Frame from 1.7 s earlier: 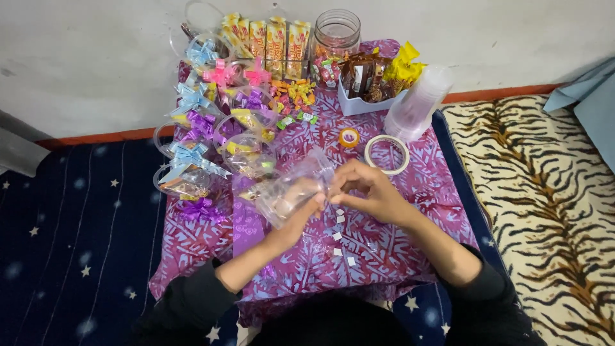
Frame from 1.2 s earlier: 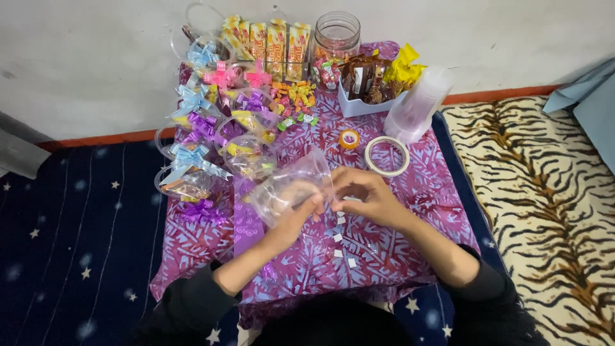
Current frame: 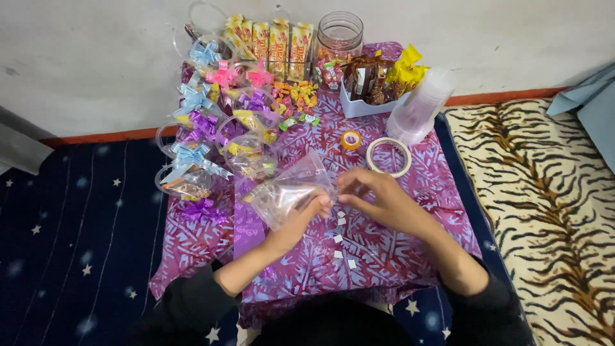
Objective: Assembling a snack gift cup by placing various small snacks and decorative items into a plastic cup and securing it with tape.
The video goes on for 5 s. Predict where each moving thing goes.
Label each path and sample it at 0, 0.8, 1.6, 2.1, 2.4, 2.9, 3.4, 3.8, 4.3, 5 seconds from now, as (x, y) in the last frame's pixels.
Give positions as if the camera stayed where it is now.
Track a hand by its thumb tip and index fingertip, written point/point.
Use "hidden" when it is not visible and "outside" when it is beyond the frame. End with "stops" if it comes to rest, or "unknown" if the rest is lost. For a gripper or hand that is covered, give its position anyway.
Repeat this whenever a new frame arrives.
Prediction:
clear plastic cup: (295, 191) (295, 192) (297, 200) (298, 201) (298, 200) (299, 201) (299, 203) (325, 195) (326, 186) (320, 190)
purple-handled scissors: hidden (365, 205) (341, 238) (342, 236) (342, 234) (344, 235) (357, 269) (378, 228) (347, 192) (358, 175)
left hand: (328, 193)/(332, 200) (333, 196)/(330, 196) (330, 212)/(333, 207) (329, 211)/(330, 212) (328, 212)/(329, 210) (330, 214)/(330, 216) (332, 215)/(334, 211) (348, 224)/(338, 181) (350, 213)/(313, 157) (331, 198)/(312, 163)
right hand: (340, 199)/(336, 184) (383, 222)/(373, 200) (329, 265)/(324, 221) (328, 259)/(329, 223) (330, 257)/(328, 223) (332, 259)/(330, 224) (349, 291)/(344, 247) (369, 245)/(364, 205) (341, 213)/(332, 182) (359, 199)/(343, 167)

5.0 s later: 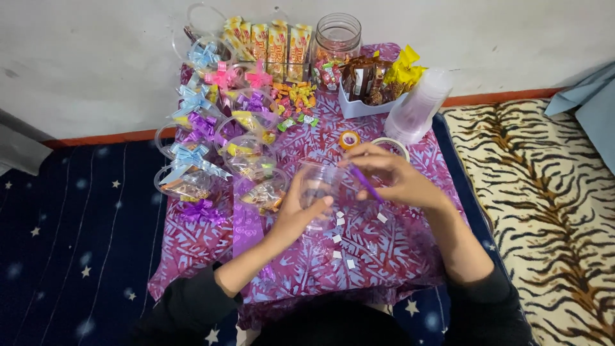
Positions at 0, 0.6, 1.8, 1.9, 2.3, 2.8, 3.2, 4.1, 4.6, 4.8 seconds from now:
purple-handled scissors: (357, 175) (375, 191) (362, 193) stops
left hand: (330, 198)/(311, 163) (332, 197)/(303, 155) (333, 205)/(307, 156) (336, 208)/(311, 156) (335, 206)/(307, 156) (337, 209)/(310, 154) (335, 210)/(309, 156) (336, 202)/(307, 152) (336, 200)/(304, 149) (329, 198)/(306, 151)
right hand: (358, 199)/(342, 167) (387, 212)/(365, 194) (370, 217)/(353, 193) (367, 221)/(346, 194) (365, 216)/(347, 192) (363, 220)/(348, 195) (361, 222)/(349, 199) (363, 220)/(354, 200) (362, 219)/(350, 198) (364, 218)/(351, 195)

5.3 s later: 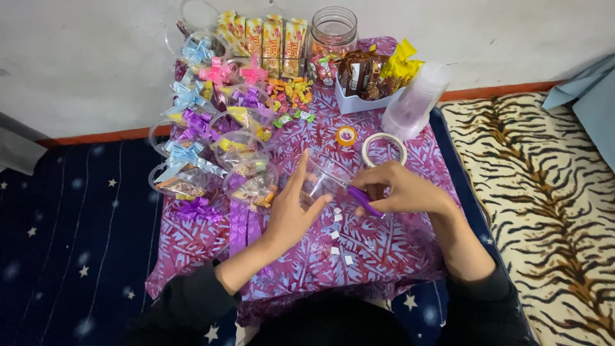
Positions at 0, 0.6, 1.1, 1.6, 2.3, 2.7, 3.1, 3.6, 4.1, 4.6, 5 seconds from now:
left hand: (331, 197)/(305, 149) (320, 187)/(303, 148) (331, 198)/(303, 148) (328, 197)/(303, 149) (323, 191)/(303, 148) (330, 195)/(306, 149) (332, 197)/(309, 149) (332, 198)/(312, 149) (331, 200)/(309, 150) (332, 201)/(313, 153) (328, 194)/(303, 148)

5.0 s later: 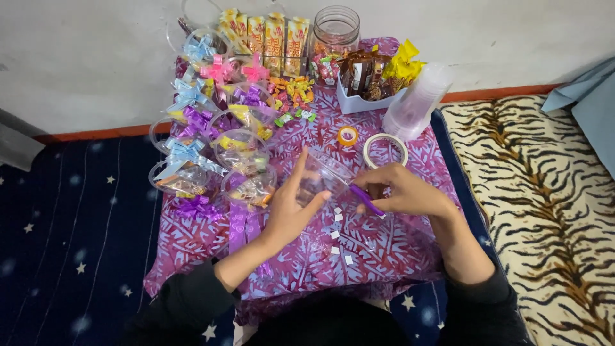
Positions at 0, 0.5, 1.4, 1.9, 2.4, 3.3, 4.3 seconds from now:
purple-handled scissors: (354, 189) (350, 189) (353, 188) (351, 187) (353, 188) (360, 177) (363, 162)
left hand: (330, 193)/(305, 148) (334, 197)/(311, 147) (331, 200)/(312, 152) (329, 204)/(307, 153) (332, 207)/(317, 156) (336, 203)/(314, 154) (346, 217)/(318, 154)
right hand: (356, 213)/(355, 197) (351, 213)/(350, 198) (355, 212)/(353, 197) (352, 211)/(352, 198) (355, 212)/(356, 197) (357, 199)/(352, 184) (341, 180)/(351, 163)

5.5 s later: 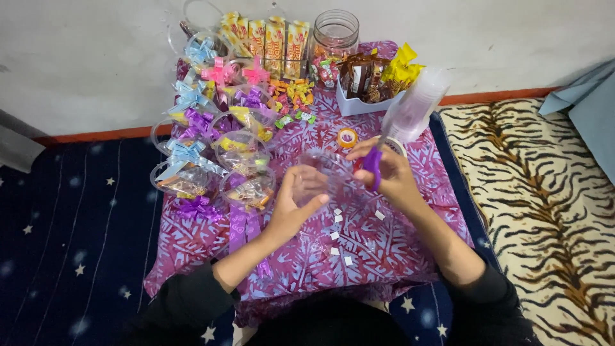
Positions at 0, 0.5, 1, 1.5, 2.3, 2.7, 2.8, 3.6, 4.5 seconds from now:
clear plastic cup: (318, 183) (319, 190) (312, 204) (312, 202) (309, 203) (309, 203) (308, 203) (310, 206) (308, 213)
purple-handled scissors: (375, 154) (359, 173) (367, 160) (360, 168) (347, 192) (347, 191) (346, 191) (350, 194) (354, 200)
left hand: (327, 197)/(313, 167) (337, 208)/(321, 169) (319, 186)/(320, 182) (310, 182)/(314, 177) (310, 185)/(312, 180) (308, 184)/(310, 180) (308, 183)/(310, 179) (316, 187)/(317, 187) (322, 194)/(322, 194)
right hand: (351, 177)/(351, 161) (342, 195)/(349, 187) (343, 182)/(344, 169) (344, 196)/(341, 168) (337, 226)/(329, 194) (339, 219)/(338, 198) (339, 218)/(341, 200) (342, 221)/(352, 208) (347, 225)/(355, 210)

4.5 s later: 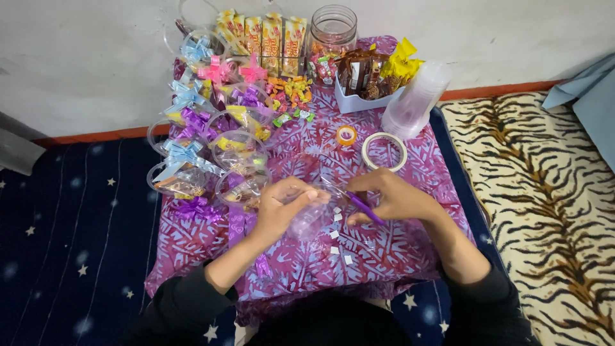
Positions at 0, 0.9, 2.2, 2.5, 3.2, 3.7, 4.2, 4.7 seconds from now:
purple-handled scissors: (352, 198) (351, 196) (345, 200) (348, 188) (352, 179) (355, 176) (376, 151) (345, 194)
left hand: (319, 192)/(319, 192) (322, 193)/(322, 192) (332, 209)/(327, 197) (323, 198)/(322, 197) (319, 193)/(316, 192) (316, 189)/(316, 186) (310, 184)/(309, 182) (302, 182)/(302, 181)
right hand: (346, 224)/(353, 208) (342, 218)/(355, 206) (336, 201)/(340, 196) (336, 197)/(341, 194) (339, 196)/(344, 191) (340, 193)/(341, 187) (352, 167)/(357, 155) (334, 224)/(329, 199)

